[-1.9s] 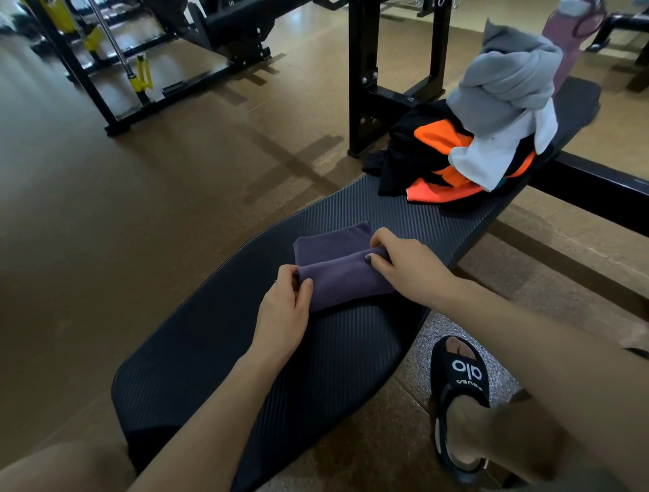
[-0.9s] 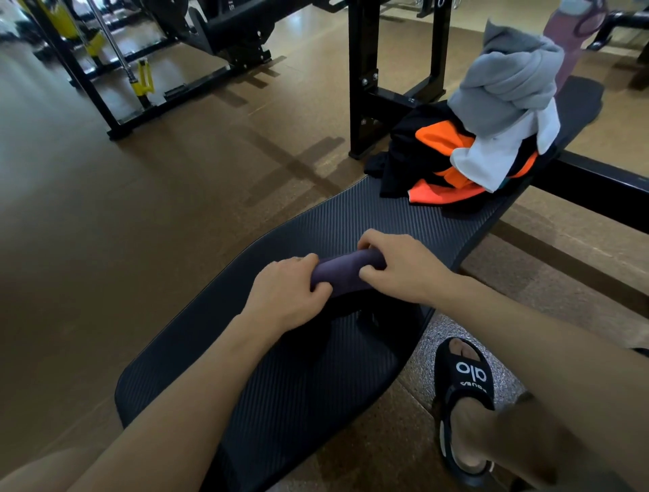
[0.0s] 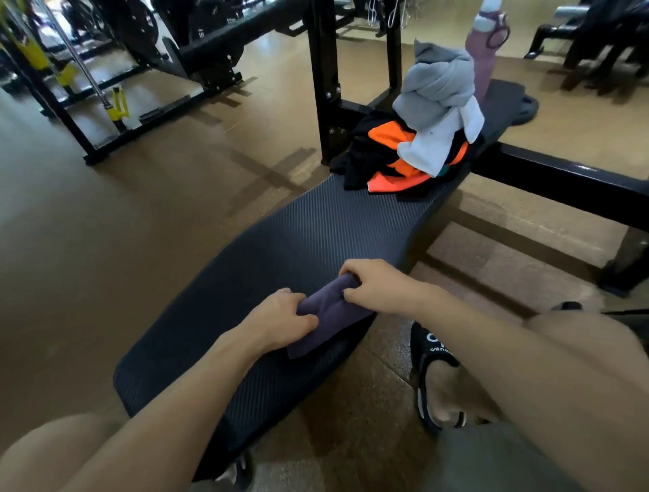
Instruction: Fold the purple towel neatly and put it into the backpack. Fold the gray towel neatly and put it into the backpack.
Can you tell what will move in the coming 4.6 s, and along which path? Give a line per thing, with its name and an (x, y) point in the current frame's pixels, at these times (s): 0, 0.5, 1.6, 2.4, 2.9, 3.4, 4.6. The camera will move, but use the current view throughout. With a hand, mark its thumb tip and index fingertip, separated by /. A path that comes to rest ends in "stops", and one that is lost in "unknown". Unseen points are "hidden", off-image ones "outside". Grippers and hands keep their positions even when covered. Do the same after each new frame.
purple towel: (329, 312) (546, 288) (587, 419) hidden hidden hidden hidden
gray towel: (436, 83) (436, 83) (436, 83) (436, 83) (436, 83) (436, 83) (385, 127)
gray and black backpack: (631, 330) (631, 330) outside outside outside outside outside
left hand: (313, 318)/(308, 320) (516, 289)/(527, 257) outside outside outside (441, 217)/(440, 208) (414, 133)/(380, 100)
right hand: (344, 290)/(340, 285) (558, 325)/(534, 283) (635, 442)/(627, 413) outside/(598, 476) (604, 465)/(597, 445) (482, 228)/(485, 201) (422, 127)/(421, 125)

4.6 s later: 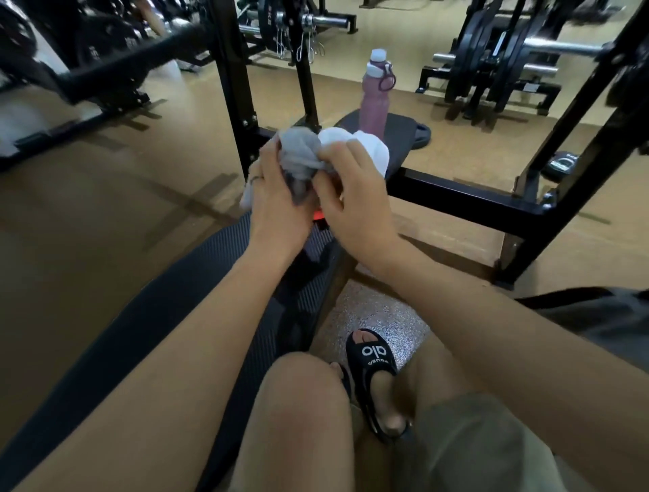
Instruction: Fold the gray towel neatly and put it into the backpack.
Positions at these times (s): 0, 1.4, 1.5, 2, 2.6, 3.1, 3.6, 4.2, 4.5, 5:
gray towel: (298, 162) (269, 325) (269, 325) (266, 326) (267, 312) (272, 322) (266, 319) (262, 297) (267, 266) (272, 277)
left hand: (319, 176)/(285, 144) (213, 296)/(220, 297) (197, 299)/(205, 282) (197, 291)/(200, 305) (157, 272)/(167, 279) (234, 286)/(249, 286) (220, 267)/(203, 292) (188, 290)/(184, 295) (181, 288)/(167, 315) (167, 283)/(154, 310)
right hand: (324, 172)/(324, 170) (275, 284)/(273, 284) (275, 283)/(275, 281) (278, 286)/(298, 286) (287, 275)/(304, 284) (238, 231)/(237, 246) (228, 228)/(225, 244) (225, 196)/(228, 217) (290, 148)/(286, 166) (356, 186)/(353, 188)

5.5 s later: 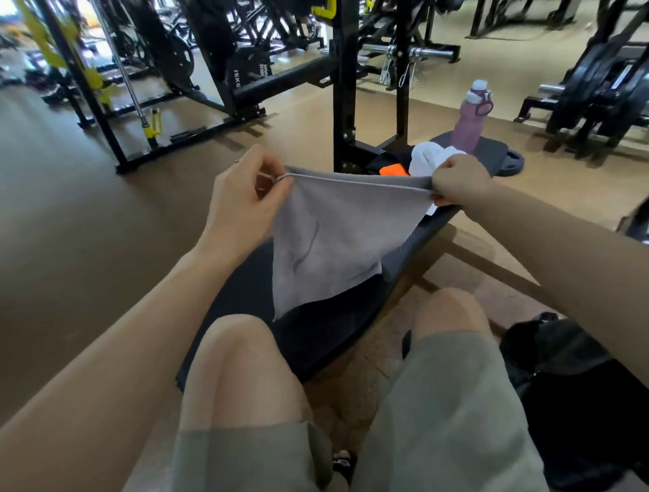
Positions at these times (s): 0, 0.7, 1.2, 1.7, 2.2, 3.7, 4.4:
gray towel: (337, 231) (308, 298) (301, 283) (272, 266) (292, 256) (269, 217) (271, 224)
left hand: (287, 178)/(281, 180) (291, 216)/(285, 215) (280, 212)/(296, 208) (263, 191)/(279, 189) (271, 253)/(252, 264) (183, 195)/(178, 196) (176, 202)/(175, 200)
right hand: (439, 184)/(434, 186) (299, 206)/(297, 202) (307, 191)/(295, 190) (296, 183)/(279, 186) (305, 158)/(296, 167) (364, 159)/(364, 160) (371, 166)/(368, 169)

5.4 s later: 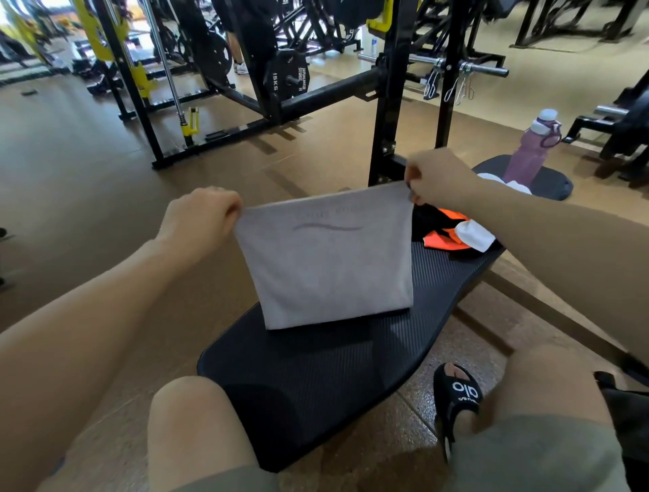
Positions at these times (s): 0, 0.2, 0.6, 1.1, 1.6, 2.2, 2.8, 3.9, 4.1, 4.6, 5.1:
gray towel: (333, 259) (303, 200) (340, 301) (347, 318) (346, 326) (344, 323) (346, 313) (353, 309) (359, 304) (373, 304) (376, 303)
left hand: (234, 207)/(239, 212) (201, 169)/(206, 167) (300, 364)/(290, 370) (325, 407)/(323, 403) (322, 304)/(319, 274) (328, 315)/(314, 279) (269, 302)/(256, 284) (290, 264)/(294, 269) (313, 245)/(313, 250) (345, 244)/(342, 248) (349, 240)/(344, 247)
right hand: (422, 181)/(413, 186) (413, 141)/(407, 145) (431, 308)/(430, 312) (460, 336)/(448, 329) (363, 318)/(358, 299) (331, 280)/(323, 264) (299, 407)/(300, 383) (401, 333)/(400, 323) (417, 309)/(416, 302) (434, 307)/(435, 313) (439, 310)/(436, 319)

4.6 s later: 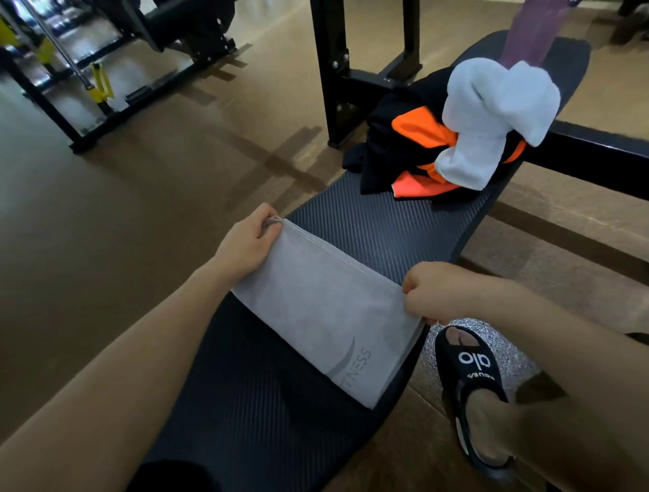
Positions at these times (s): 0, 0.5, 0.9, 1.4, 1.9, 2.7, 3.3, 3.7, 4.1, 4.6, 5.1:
gray towel: (327, 307) (332, 304) (336, 300) (332, 302) (330, 302) (334, 303) (315, 295) (320, 302) (323, 319) (318, 344) (311, 323)
left hand: (278, 221)/(275, 229) (281, 214)/(277, 226) (280, 214)/(276, 225) (275, 218)/(270, 231) (278, 216)/(273, 230) (284, 214)/(278, 226) (362, 333)/(342, 284) (408, 429)/(372, 361) (364, 418)/(361, 411) (334, 463)/(309, 419) (282, 362)/(287, 374)
right hand: (416, 299)/(418, 310) (424, 301)/(423, 312) (423, 282)/(433, 296) (425, 289)/(435, 301) (422, 288)/(435, 301) (423, 290)/(436, 306) (363, 321)/(351, 283) (386, 322)/(373, 279) (417, 413)/(376, 321) (396, 377)/(384, 383) (367, 320)/(389, 331)

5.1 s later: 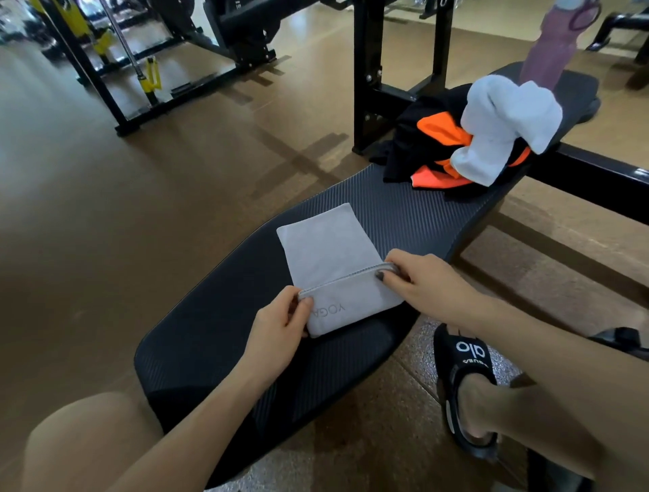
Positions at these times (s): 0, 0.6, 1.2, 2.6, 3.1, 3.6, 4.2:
gray towel: (335, 269) (332, 268) (331, 265) (322, 250) (323, 255) (318, 255) (333, 280)
left hand: (307, 298)/(309, 309) (303, 294)/(301, 306) (331, 317)/(318, 306) (298, 283)/(297, 268) (294, 264)/(294, 256) (291, 252)/(285, 254) (316, 267)/(294, 262)
right hand: (381, 271)/(398, 281) (372, 262)/(391, 263) (388, 311)/(377, 284) (363, 253)/(356, 249) (352, 248)/(340, 238) (347, 237)/(336, 232) (364, 273)/(357, 269)

